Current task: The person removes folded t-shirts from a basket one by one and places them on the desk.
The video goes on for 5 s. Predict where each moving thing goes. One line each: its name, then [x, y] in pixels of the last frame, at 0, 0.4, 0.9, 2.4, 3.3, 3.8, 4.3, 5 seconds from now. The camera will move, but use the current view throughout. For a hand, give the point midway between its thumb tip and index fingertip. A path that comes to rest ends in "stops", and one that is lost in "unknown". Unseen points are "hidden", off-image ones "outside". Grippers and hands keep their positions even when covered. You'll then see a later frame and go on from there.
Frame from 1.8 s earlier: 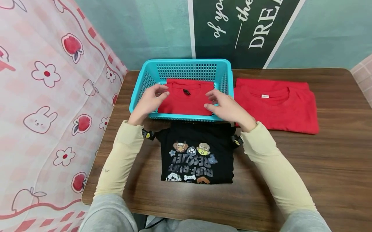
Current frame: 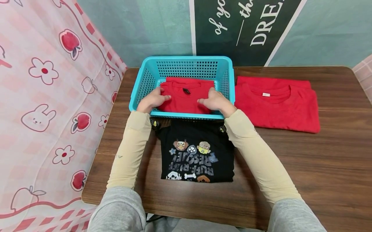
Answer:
folded red t-shirt with black neck tag: [186, 99] [185, 100] [184, 100] [186, 99] [187, 95] [187, 92] [187, 90] [192, 93]
left hand: [169, 91] [164, 89] [169, 96] [174, 94] [177, 89] [176, 85] [171, 81] [175, 83]
right hand: [210, 93] [209, 92] [208, 93] [203, 95] [202, 91] [205, 83] [207, 81] [214, 81]

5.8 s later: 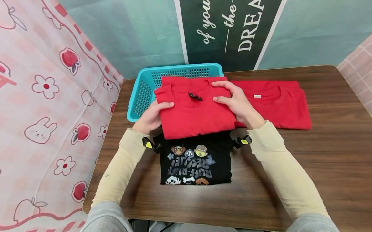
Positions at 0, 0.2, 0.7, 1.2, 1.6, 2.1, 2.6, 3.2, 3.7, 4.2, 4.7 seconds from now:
folded red t-shirt with black neck tag: [195, 108] [198, 110] [203, 113] [211, 117] [218, 121] [225, 128] [232, 135] [242, 141] [252, 144] [260, 149] [269, 154]
left hand: [178, 99] [180, 100] [182, 103] [192, 112] [198, 120] [206, 123] [214, 128] [221, 133] [230, 139] [239, 141] [251, 146]
right hand: [216, 89] [218, 89] [225, 93] [236, 94] [243, 98] [250, 108] [255, 113] [266, 117] [278, 119] [285, 122] [295, 128]

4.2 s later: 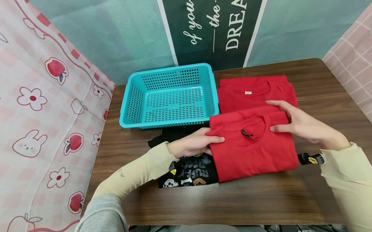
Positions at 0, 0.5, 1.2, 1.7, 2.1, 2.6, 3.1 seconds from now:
folded red t-shirt with black neck tag: [252, 144] [261, 148] [269, 156] [274, 160] [277, 161] [280, 161] [282, 161]
left hand: [231, 138] [243, 142] [248, 151] [249, 152] [251, 153] [251, 151] [247, 150]
right hand: [274, 116] [284, 122] [292, 133] [296, 138] [298, 139] [300, 137] [301, 137]

